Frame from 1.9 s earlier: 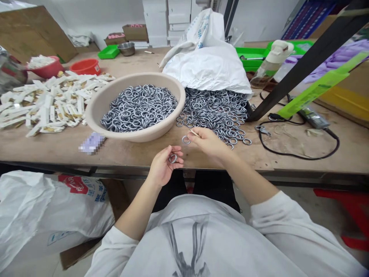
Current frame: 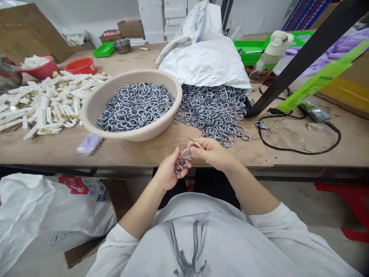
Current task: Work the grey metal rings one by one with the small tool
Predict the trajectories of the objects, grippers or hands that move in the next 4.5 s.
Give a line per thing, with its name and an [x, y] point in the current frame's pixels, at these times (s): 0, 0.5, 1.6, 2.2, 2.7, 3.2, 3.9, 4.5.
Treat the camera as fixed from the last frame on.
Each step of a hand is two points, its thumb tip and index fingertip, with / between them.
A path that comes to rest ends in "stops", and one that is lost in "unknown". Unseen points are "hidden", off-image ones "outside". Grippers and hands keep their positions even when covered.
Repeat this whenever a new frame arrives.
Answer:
small knife tool with pale handle: [195, 142] [200, 147] [213, 132] [204, 135] [198, 142] [191, 150] [192, 148] [203, 135]
grey metal ring: [186, 154] [188, 160] [167, 137] hidden hidden hidden hidden hidden
grey metal ring: hidden hidden hidden [196, 137] [183, 147] [186, 152] [192, 160] hidden
left hand: [182, 148]/[188, 159] [190, 154]/[188, 167] [166, 133]/[170, 139] [136, 110]/[133, 115] [185, 145]/[185, 154] [188, 151]/[189, 161] [195, 155]/[191, 169] [169, 129]/[173, 125]
right hand: [187, 147]/[188, 153] [190, 151]/[193, 156] [205, 135]/[209, 134] [198, 137]/[199, 141] [190, 144]/[190, 151] [184, 157]/[183, 151] [193, 148]/[199, 159] [195, 136]/[194, 140]

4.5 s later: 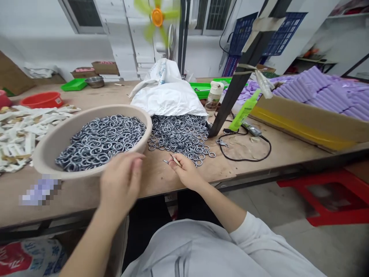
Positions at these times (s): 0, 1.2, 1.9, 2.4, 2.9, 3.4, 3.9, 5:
small knife tool with pale handle: [175, 159] [174, 163] [178, 172] [179, 171] [170, 183] [174, 160] [174, 167] [172, 165]
grey metal ring: [166, 162] [178, 195] hidden hidden hidden hidden hidden hidden
grey metal ring: hidden hidden [166, 173] [170, 180] [167, 177] hidden hidden hidden
grey metal ring: hidden hidden hidden hidden hidden hidden [170, 177] [174, 187]
left hand: [140, 160]/[144, 155] [176, 187]/[173, 203] [169, 172]/[173, 180] [169, 175]/[169, 189] [167, 175]/[167, 186] [108, 145]/[110, 139] [169, 175]/[168, 182] [172, 182]/[172, 197]
right hand: [167, 162]/[167, 165] [173, 166]/[178, 177] [169, 175]/[174, 177] [172, 174]/[172, 175] [166, 186]/[177, 192] [172, 164]/[176, 162] [169, 170]/[174, 178] [172, 167]/[177, 178]

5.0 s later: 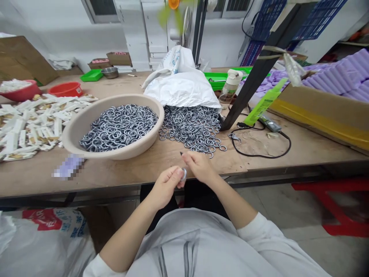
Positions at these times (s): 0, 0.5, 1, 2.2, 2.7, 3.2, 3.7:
small knife tool with pale handle: [182, 154] [187, 155] [191, 154] [192, 163] [181, 167] [201, 152] [235, 132]
grey metal ring: hidden hidden hidden [184, 165] [178, 164] [143, 141] hidden
left hand: [183, 168]/[181, 183] [125, 128]/[123, 124] [181, 168]/[177, 165] [185, 162]/[185, 170] [179, 159]/[176, 168] [140, 138]/[143, 138] [181, 168]/[184, 163]
right hand: [182, 155]/[186, 168] [188, 157]/[189, 155] [186, 157]/[185, 155] [182, 166]/[182, 162] [179, 170]/[186, 178] [193, 149]/[199, 158] [233, 133]/[234, 135]

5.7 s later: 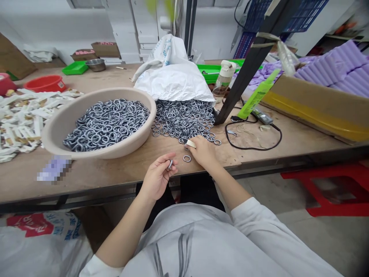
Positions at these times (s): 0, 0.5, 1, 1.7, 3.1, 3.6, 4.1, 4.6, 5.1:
small knife tool with pale handle: [190, 143] [186, 157] [173, 166] [185, 159] [186, 150] [207, 135] [187, 154] [184, 158] [187, 144]
grey metal ring: [187, 158] [175, 162] [170, 161] [167, 163] hidden hidden hidden hidden hidden
grey metal ring: hidden hidden hidden hidden hidden hidden [179, 155] [177, 160] [185, 173]
left hand: [173, 161]/[175, 155] [176, 155]/[178, 164] [170, 154]/[168, 169] [168, 156]/[169, 162] [187, 167]/[182, 182] [134, 130]/[129, 121] [180, 154]/[182, 166] [177, 154]/[177, 168] [178, 162]/[177, 176]
right hand: [186, 146]/[188, 146] [175, 163]/[171, 162] [172, 168]/[182, 175] [181, 163]/[183, 158] [186, 153]/[194, 165] [204, 136]/[206, 135] [181, 157]/[181, 157] [183, 157]/[184, 166] [186, 142]/[190, 152]

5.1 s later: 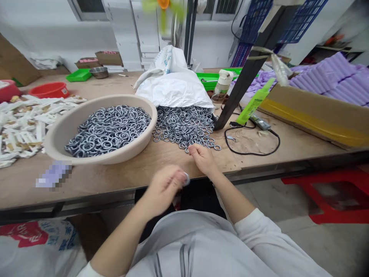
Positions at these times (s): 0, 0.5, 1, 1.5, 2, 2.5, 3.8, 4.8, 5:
small knife tool with pale handle: [187, 149] [189, 140] [183, 161] [178, 165] [189, 145] [189, 148] [180, 166] [183, 147] [188, 144]
grey metal ring: hidden hidden hidden [175, 161] [176, 169] hidden hidden hidden hidden
grey metal ring: hidden hidden hidden hidden hidden [180, 154] [177, 172] [167, 169] hidden
left hand: [179, 168]/[178, 182] [159, 150]/[163, 148] [176, 155]/[178, 168] [176, 156]/[175, 167] [171, 159]/[170, 174] [121, 133]/[123, 134] [180, 164]/[178, 179] [172, 159]/[171, 161] [171, 158]/[170, 159]
right hand: [187, 147]/[191, 157] [182, 142]/[184, 146] [175, 160]/[176, 161] [175, 168]/[182, 173] [182, 146]/[186, 154] [181, 147]/[181, 154] [183, 162]/[189, 173] [183, 148]/[184, 148] [183, 146]/[184, 149]

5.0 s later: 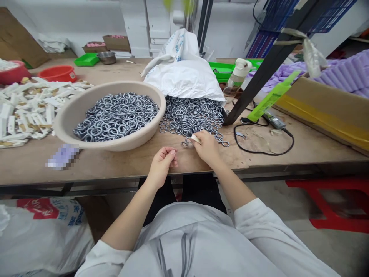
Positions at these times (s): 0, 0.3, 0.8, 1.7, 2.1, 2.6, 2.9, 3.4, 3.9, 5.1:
small knife tool with pale handle: [195, 138] [189, 152] [185, 158] [182, 141] [183, 158] [175, 163] [180, 162] [194, 141] [185, 160] [197, 142]
grey metal ring: [190, 144] [180, 155] [177, 157] [162, 159] hidden hidden hidden hidden hidden hidden
grey metal ring: [184, 144] [184, 144] [184, 144] hidden hidden [174, 157] [174, 157] [171, 163] hidden hidden
grey metal ring: hidden hidden hidden hidden hidden hidden hidden hidden [176, 158] [169, 163]
left hand: [178, 149]/[176, 152] [179, 149]/[184, 158] [180, 150]/[179, 164] [167, 153]/[168, 151] [175, 151]/[177, 164] [175, 150]/[173, 166] [175, 149]/[174, 165] [174, 153]/[177, 159] [175, 150]/[177, 158] [173, 154]/[168, 165]
right hand: [190, 139]/[190, 142] [181, 151]/[179, 156] [182, 159]/[184, 164] [179, 144]/[180, 147] [174, 157]/[175, 152] [174, 165]/[184, 172] [173, 163]/[180, 173] [194, 144]/[197, 143] [177, 160]/[175, 160] [195, 145]/[199, 145]

